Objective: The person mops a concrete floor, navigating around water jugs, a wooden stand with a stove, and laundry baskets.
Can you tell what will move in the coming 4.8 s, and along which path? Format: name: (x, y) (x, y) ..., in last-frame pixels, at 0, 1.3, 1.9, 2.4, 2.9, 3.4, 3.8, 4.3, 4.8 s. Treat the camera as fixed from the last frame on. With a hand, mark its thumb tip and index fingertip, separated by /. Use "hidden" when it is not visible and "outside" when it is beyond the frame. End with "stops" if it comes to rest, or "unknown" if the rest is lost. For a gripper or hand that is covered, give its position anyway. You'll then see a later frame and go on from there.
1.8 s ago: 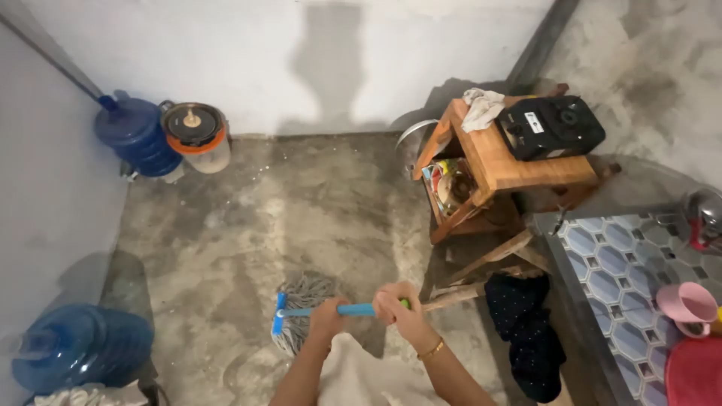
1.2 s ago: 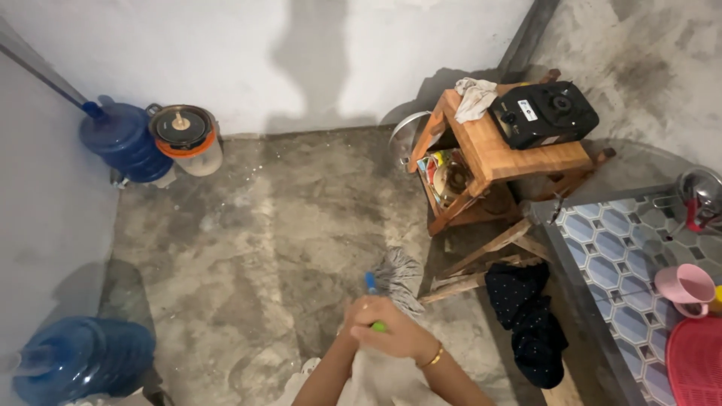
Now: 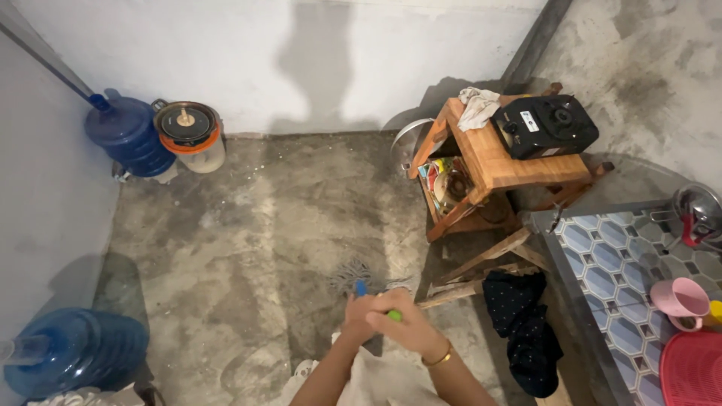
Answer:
string mop with blue handle: (361, 289) (359, 299) (317, 318) (369, 292) (294, 310) (384, 297) (422, 289) (413, 297) (408, 292)
left hand: (386, 311)/(381, 308) (393, 315)/(390, 314) (364, 320)/(359, 316) (383, 322)/(382, 322) (348, 323)/(339, 320) (429, 310)/(421, 310) (458, 291)/(449, 295) (446, 299)/(438, 298) (438, 296)/(429, 295)
right hand: (369, 319)/(378, 321) (377, 329)/(381, 332) (392, 308)/(407, 325) (341, 339)/(348, 341) (382, 310)/(375, 321) (459, 298)/(465, 312) (514, 275)/(513, 287) (519, 265)/(534, 287) (486, 265)/(484, 276)

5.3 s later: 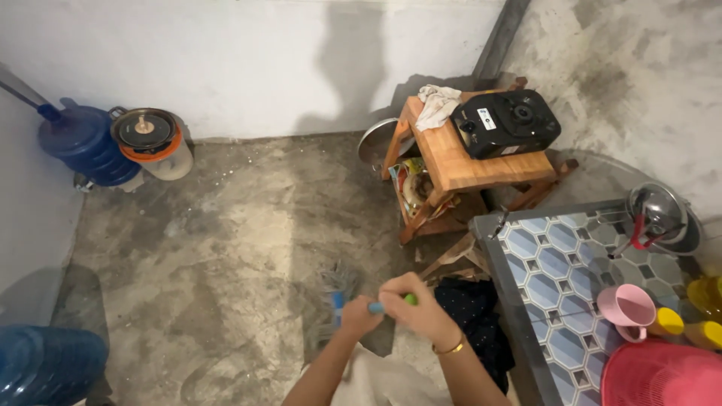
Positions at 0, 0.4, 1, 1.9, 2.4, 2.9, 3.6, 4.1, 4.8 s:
string mop with blue handle: (337, 304) (331, 305) (351, 295) (348, 313) (345, 333) outside (362, 403) outside outside
left hand: (383, 311)/(377, 310) (375, 310)/(366, 311) (393, 314)/(385, 311) (401, 309)/(391, 312) (394, 321)/(389, 326) (347, 395)/(335, 394) outside/(405, 402) (386, 401)/(372, 396) (417, 403)/(409, 403)
right hand: (386, 297)/(389, 295) (383, 291)/(384, 292) (388, 323)/(393, 319) (441, 290)/(454, 311) (428, 327)/(434, 342) outside outside outside outside

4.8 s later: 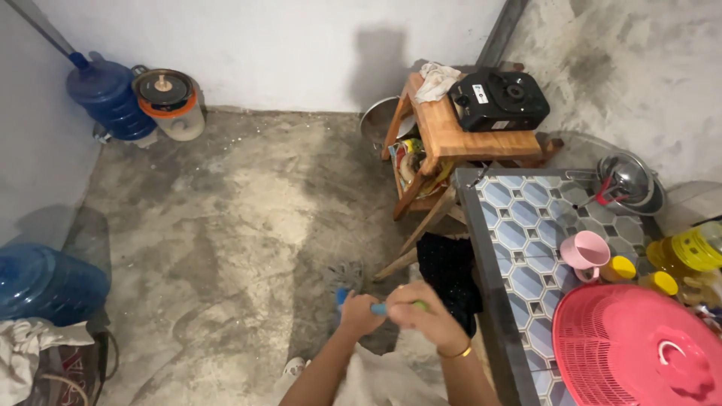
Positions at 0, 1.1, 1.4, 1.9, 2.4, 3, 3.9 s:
string mop with blue handle: (343, 297) (355, 292) (312, 310) (338, 301) (329, 302) (329, 302) (308, 300)
left hand: (384, 313)/(377, 315) (386, 321)/(381, 313) (365, 315)/(360, 309) (384, 314)/(379, 314) (372, 307)/(368, 307) (374, 310)/(372, 306) (355, 303)/(351, 302)
right hand: (394, 310)/(396, 319) (377, 326)/(384, 330) (405, 295)/(411, 309) (393, 309)/(395, 311) (394, 294)/(394, 310) (391, 301)/(396, 309) (404, 283)/(415, 302)

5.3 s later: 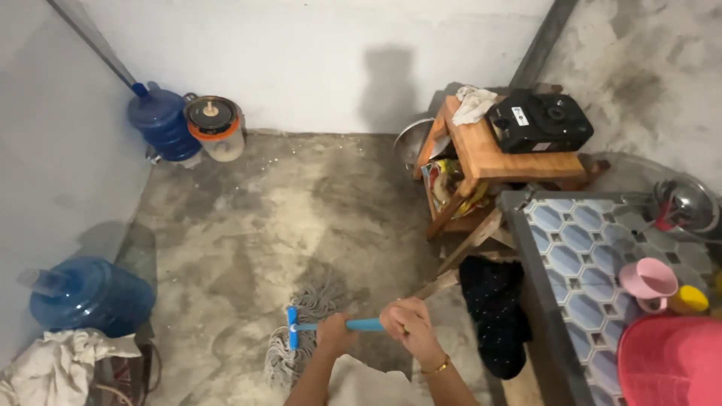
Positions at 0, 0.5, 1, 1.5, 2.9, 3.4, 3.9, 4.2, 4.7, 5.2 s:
string mop with blue handle: (309, 327) (323, 312) (264, 331) (269, 329) (345, 322) (294, 328) (305, 331) (359, 319) (292, 343) (332, 326)
left hand: (355, 328)/(354, 327) (341, 334)/(348, 340) (322, 339)/(319, 341) (333, 343)/(332, 341) (365, 341)/(370, 337) (351, 332)/(342, 333) (365, 341)/(355, 343) (373, 347)/(375, 336) (354, 339)/(344, 331) (379, 346)/(374, 341)
right hand: (395, 308)/(405, 331) (272, 352)/(292, 368) (324, 332)/(326, 349) (303, 350)/(304, 343) (320, 365)/(329, 367) (359, 333)/(365, 358) (355, 352)/(361, 363) (310, 368)/(328, 375) (386, 311)/(392, 334) (340, 348)/(353, 361)

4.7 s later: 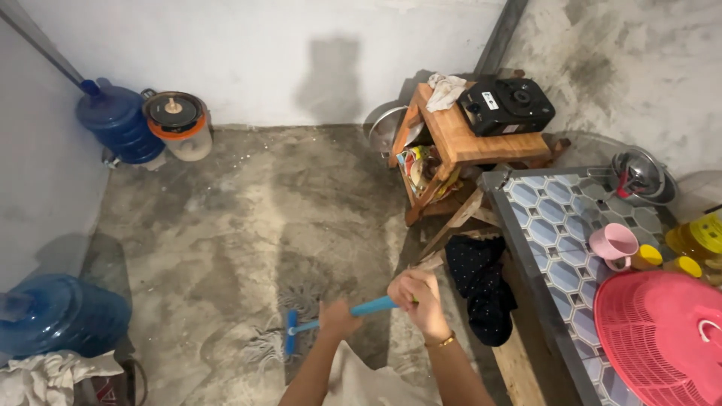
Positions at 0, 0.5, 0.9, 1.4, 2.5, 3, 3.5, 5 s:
string mop with blue handle: (308, 326) (345, 305) (344, 301) (300, 311) (274, 312) (237, 311) (213, 335) (164, 360)
left hand: (360, 318)/(349, 312) (386, 321)/(379, 318) (382, 317)/(378, 310) (350, 315)/(348, 310) (333, 316)/(330, 314) (301, 330)/(298, 324) (281, 348)/(278, 337) (251, 355)/(248, 354)
right hand: (407, 280)/(414, 300) (370, 317)/(382, 328) (371, 310)/(375, 326) (380, 299)/(396, 321) (382, 284)/(391, 303) (235, 337)/(245, 333) (203, 359)/(220, 376) (218, 354)/(231, 376)

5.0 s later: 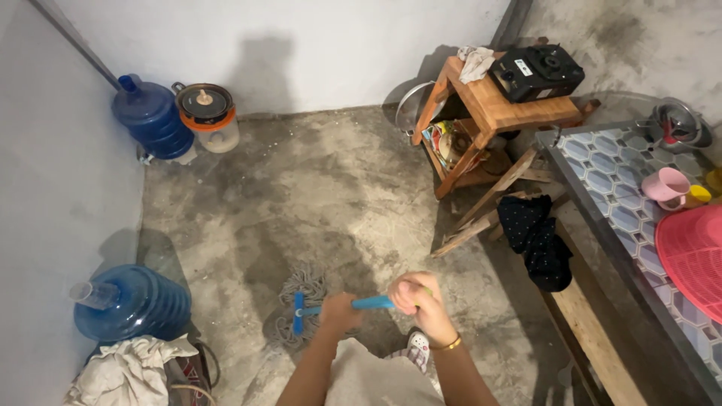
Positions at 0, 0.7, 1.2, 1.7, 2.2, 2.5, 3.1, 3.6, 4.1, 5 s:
string mop with blue handle: (312, 310) (377, 288) (298, 300) (357, 282) (327, 306) (318, 317) (379, 295) (263, 326) (223, 338) (185, 363)
left hand: (363, 311)/(358, 311) (389, 300)/(381, 295) (351, 302)/(345, 300) (386, 295)/(382, 287) (372, 292)/(365, 295) (371, 300)/(366, 299) (406, 308)/(399, 305) (327, 320)/(321, 322) (295, 338)/(290, 330) (269, 347)/(266, 344)
right hand: (404, 284)/(413, 304) (339, 330)/(352, 332) (392, 275)/(403, 296) (352, 300)/(368, 308) (393, 260)/(395, 275) (423, 254)/(437, 272) (374, 335)/(392, 339) (350, 302)/(359, 322) (279, 336)/(281, 353) (273, 324)/(283, 346)

